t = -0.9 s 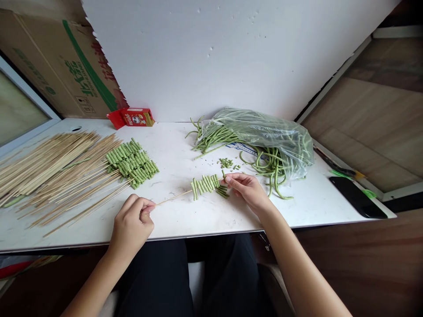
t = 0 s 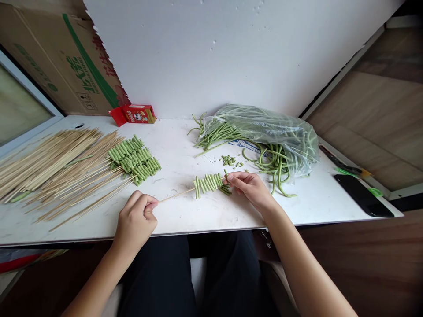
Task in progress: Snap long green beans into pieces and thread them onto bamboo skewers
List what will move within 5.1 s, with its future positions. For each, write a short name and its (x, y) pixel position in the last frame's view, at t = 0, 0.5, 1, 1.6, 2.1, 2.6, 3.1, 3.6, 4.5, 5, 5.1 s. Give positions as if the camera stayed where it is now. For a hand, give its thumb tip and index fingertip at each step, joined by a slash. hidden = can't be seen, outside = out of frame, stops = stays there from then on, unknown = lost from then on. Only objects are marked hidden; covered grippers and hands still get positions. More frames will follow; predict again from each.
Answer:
short green bean piece: hidden hidden hidden hidden hidden hidden (227, 184) (228, 173) stops
right hand: (229, 176)/(227, 184) (227, 178)/(226, 185) (228, 177)/(227, 181) (226, 179)/(225, 183) (225, 180)/(225, 182) (230, 177)/(228, 180) (228, 184)/(225, 182) (229, 175)/(227, 172) (229, 174)/(226, 177) (230, 174)/(228, 184) (229, 174)/(226, 183)

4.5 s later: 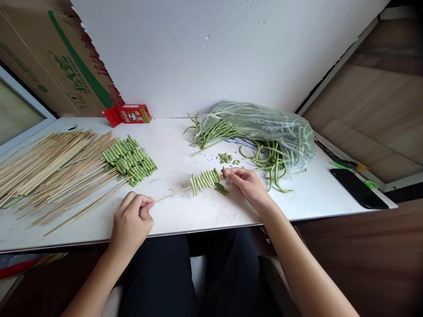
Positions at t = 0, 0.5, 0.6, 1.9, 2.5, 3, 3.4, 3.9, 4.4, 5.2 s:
bamboo skewer loaded with green bean pieces: (193, 186) (193, 186) (193, 186) (193, 186) (194, 187) (195, 190) (195, 191) (195, 190) (193, 187) (121, 163)
left hand: (142, 206)/(152, 206) (142, 205)/(152, 206) (142, 205)/(152, 206) (142, 205)/(152, 206) (143, 205)/(152, 207) (143, 205)/(154, 208) (142, 207)/(153, 208) (143, 207)/(153, 207) (142, 205)/(152, 206) (65, 202)/(75, 195)
right hand: (225, 171)/(222, 174) (225, 172)/(224, 182) (225, 172)/(223, 181) (225, 173)/(223, 176) (224, 175)/(223, 179) (224, 178)/(225, 183) (223, 180)/(225, 183) (222, 181)/(224, 185) (235, 164)/(228, 174) (233, 166)/(228, 173)

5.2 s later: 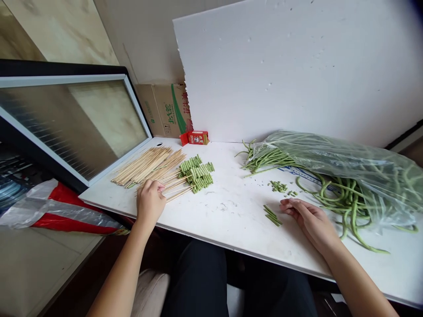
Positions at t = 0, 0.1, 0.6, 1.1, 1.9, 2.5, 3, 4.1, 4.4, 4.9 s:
bamboo skewer: hidden hidden hidden hidden (138, 164) (173, 159) (232, 198) (240, 205) (239, 205) (237, 202)
short green bean piece: hidden hidden hidden hidden hidden hidden (269, 211) (275, 200) stops
left hand: (157, 193)/(163, 190) (154, 193)/(160, 190) (157, 190)/(161, 190) (153, 183)/(154, 184) (137, 175)/(135, 175) (163, 168)/(165, 166) (211, 205)/(216, 208) (214, 213)/(222, 210) stops
right hand: (291, 198)/(283, 204) (292, 199)/(284, 203) (290, 199)/(284, 202) (286, 201)/(292, 215) (286, 201)/(282, 200) (278, 213)/(276, 215) (272, 212)/(270, 213) (276, 203)/(272, 203) stops

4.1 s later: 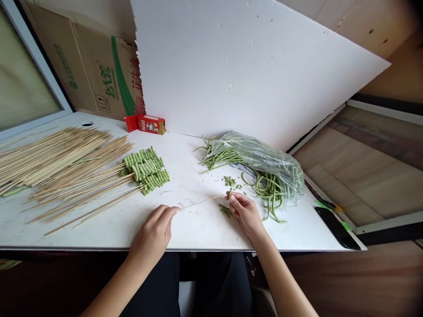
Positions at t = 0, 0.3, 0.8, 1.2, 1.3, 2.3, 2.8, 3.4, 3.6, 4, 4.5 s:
left hand: (170, 215)/(179, 210) (170, 216)/(179, 211) (170, 214)/(177, 210) (171, 215)/(178, 211) (171, 215)/(178, 211) (163, 219)/(178, 214) (163, 218)/(177, 214) (174, 214)/(176, 211) (173, 215)/(177, 213) (172, 217)/(179, 216) (167, 218)/(177, 221)

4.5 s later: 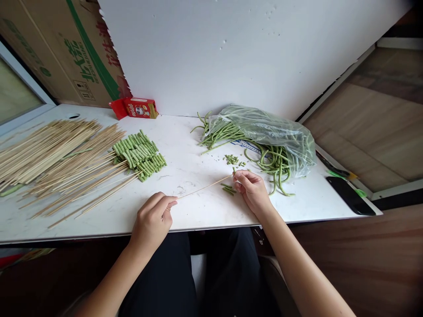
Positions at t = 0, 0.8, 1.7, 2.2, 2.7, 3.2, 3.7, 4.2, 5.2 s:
short green bean piece: (234, 173) (233, 175) (226, 179) (220, 183) (222, 179) (218, 182) (216, 185) (215, 183) (214, 181)
left hand: (167, 202)/(177, 203) (165, 203)/(176, 204) (158, 210)/(178, 204) (161, 209)/(177, 207) (175, 201)/(177, 203) (162, 208)/(177, 207) (165, 209)/(174, 212) (170, 204)/(176, 209) (175, 204)/(179, 204)
right hand: (236, 173)/(234, 175) (234, 175)/(232, 177) (228, 179)/(226, 185) (220, 185)/(219, 188) (223, 180)/(221, 184) (219, 184)/(218, 188) (218, 188)/(217, 190) (217, 188)/(216, 188) (231, 181)/(227, 184)

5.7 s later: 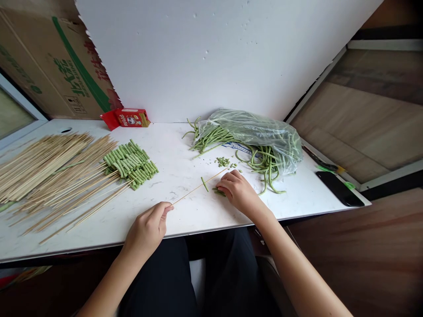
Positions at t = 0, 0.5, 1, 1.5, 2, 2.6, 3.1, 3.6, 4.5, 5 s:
short green bean piece: (219, 189) (224, 173) (231, 172) (229, 173) (228, 173) (227, 175) (226, 175) (226, 174) (228, 174) (229, 170)
left hand: (167, 209)/(172, 209) (167, 208)/(171, 208) (166, 210)/(171, 207) (166, 209)/(172, 207) (166, 208)/(171, 208) (163, 209)/(171, 211) (162, 210)/(171, 212) (164, 208)/(169, 211) (159, 211)/(167, 215) (169, 207)/(167, 210)
right hand: (221, 186)/(217, 190) (226, 175)/(225, 173) (232, 172)/(230, 175) (230, 173)/(229, 175) (230, 173)/(228, 174) (228, 175)/(228, 177) (227, 176)/(226, 177) (229, 173)/(226, 177) (228, 173)/(226, 179) (231, 170)/(228, 175)

